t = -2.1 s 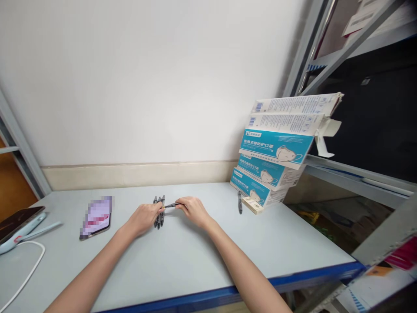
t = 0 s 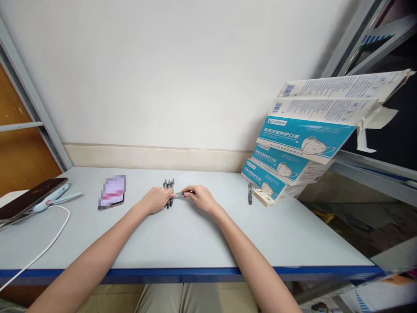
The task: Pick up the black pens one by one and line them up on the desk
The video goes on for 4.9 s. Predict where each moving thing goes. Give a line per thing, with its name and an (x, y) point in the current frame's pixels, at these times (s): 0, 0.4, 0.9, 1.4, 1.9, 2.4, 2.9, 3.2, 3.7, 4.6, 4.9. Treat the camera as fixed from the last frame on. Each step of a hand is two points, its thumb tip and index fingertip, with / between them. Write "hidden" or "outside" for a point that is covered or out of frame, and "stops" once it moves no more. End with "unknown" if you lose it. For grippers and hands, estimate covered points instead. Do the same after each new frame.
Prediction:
right hand: (185, 192)/(181, 194) (185, 195)/(184, 190) (186, 194)/(183, 193) (186, 193)/(182, 192) (185, 197)/(182, 190) (193, 192)/(189, 190) (187, 196)/(184, 192) (184, 196)/(184, 191) (188, 193)/(187, 189) (186, 190)/(184, 193) (185, 191)/(182, 191)

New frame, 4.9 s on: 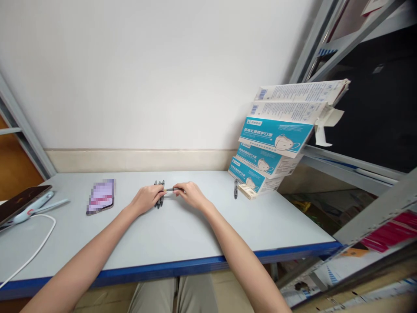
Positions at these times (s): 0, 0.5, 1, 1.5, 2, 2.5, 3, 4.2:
black pen: (170, 190) (173, 186) (173, 190) (173, 189) (190, 187) (207, 185) (225, 177) (230, 190)
left hand: (165, 193)/(163, 195) (162, 188)/(164, 189) (163, 190)/(164, 194) (162, 190)/(162, 188) (162, 188)/(160, 183) (162, 191)/(159, 193) (160, 193)/(161, 192) outside
right hand: (175, 192)/(172, 192) (178, 189)/(176, 192) (179, 190)/(177, 194) (177, 189)/(175, 191) (189, 171)/(196, 184) (210, 164)/(211, 177) (225, 185)/(226, 174) (186, 187)/(182, 186)

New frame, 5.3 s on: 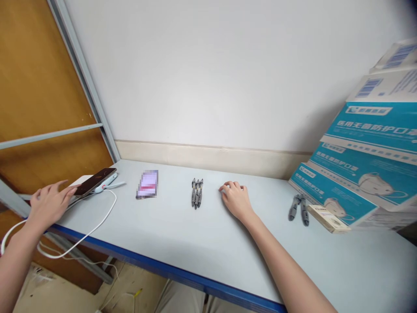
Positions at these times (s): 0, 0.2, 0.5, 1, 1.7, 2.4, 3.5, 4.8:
black pen: (193, 192) (193, 192) (193, 192) (193, 192) (193, 192) (189, 193) (219, 180) (207, 191)
left hand: (74, 188)/(77, 186) (74, 189)/(75, 186) (75, 189)/(75, 185) (74, 190)/(73, 185) (72, 189)/(75, 182) (181, 170)/(182, 169) (195, 180)/(195, 171) (199, 189)/(194, 192)
right hand: (226, 193)/(221, 191) (226, 192)/(221, 191) (224, 193)/(219, 191) (224, 193)/(218, 191) (223, 193)/(218, 191) (192, 206)/(191, 200) (226, 188)/(225, 189) (217, 193)/(215, 183)

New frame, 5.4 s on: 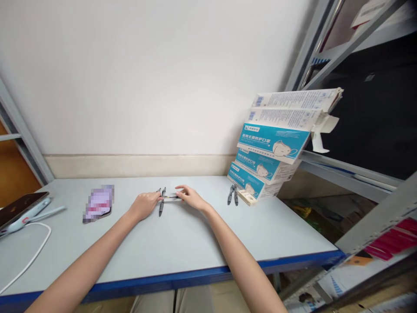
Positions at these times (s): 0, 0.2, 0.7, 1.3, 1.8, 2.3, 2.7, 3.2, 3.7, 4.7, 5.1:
black pen: (169, 197) (168, 187) (171, 183) (171, 184) (169, 183) (171, 185) (174, 181) (171, 187) (174, 185) (171, 185) (175, 184)
left hand: (160, 198)/(157, 201) (163, 188)/(161, 192) (162, 182)/(162, 187) (162, 184)/(161, 188) (160, 185)/(159, 188) (159, 186)/(158, 189) (159, 184)/(158, 187) (160, 186)/(158, 189) (160, 185)/(159, 188) (161, 185)/(160, 188) (164, 186)/(165, 186)
right hand: (176, 194)/(174, 191) (173, 188)/(172, 192) (174, 185)/(174, 182) (176, 186)/(174, 182) (176, 187)/(173, 182) (181, 183)/(176, 183) (181, 183)/(177, 183) (178, 188)/(176, 185) (180, 187)/(179, 180) (180, 188)/(175, 183) (183, 185)/(177, 184)

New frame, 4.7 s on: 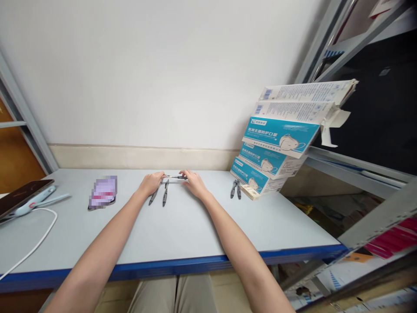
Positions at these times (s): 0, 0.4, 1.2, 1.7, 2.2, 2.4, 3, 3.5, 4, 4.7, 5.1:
black pen: (175, 177) (179, 175) (179, 176) (178, 177) (177, 178) (178, 173) (208, 166) (219, 184) (229, 187) stops
black pen: (165, 194) (165, 194) (165, 194) (165, 194) (165, 194) (165, 194) (165, 194) (163, 194) (169, 188) (177, 180) (179, 175)
left hand: (165, 176)/(163, 179) (168, 176)/(168, 177) (170, 175)/(171, 179) (172, 177)/(172, 180) (172, 179)/(171, 183) (171, 174)/(172, 174) (170, 179)/(164, 177) (170, 184)/(166, 185) unknown
right hand: (184, 180)/(179, 175) (186, 176)/(181, 176) (186, 175)/(183, 177) (184, 176)/(182, 178) (183, 177)/(181, 178) (185, 175)/(183, 175) (207, 156)/(206, 167) (227, 165)/(226, 171) (207, 173)/(204, 172) (182, 181)/(181, 186) (184, 178)/(182, 180)

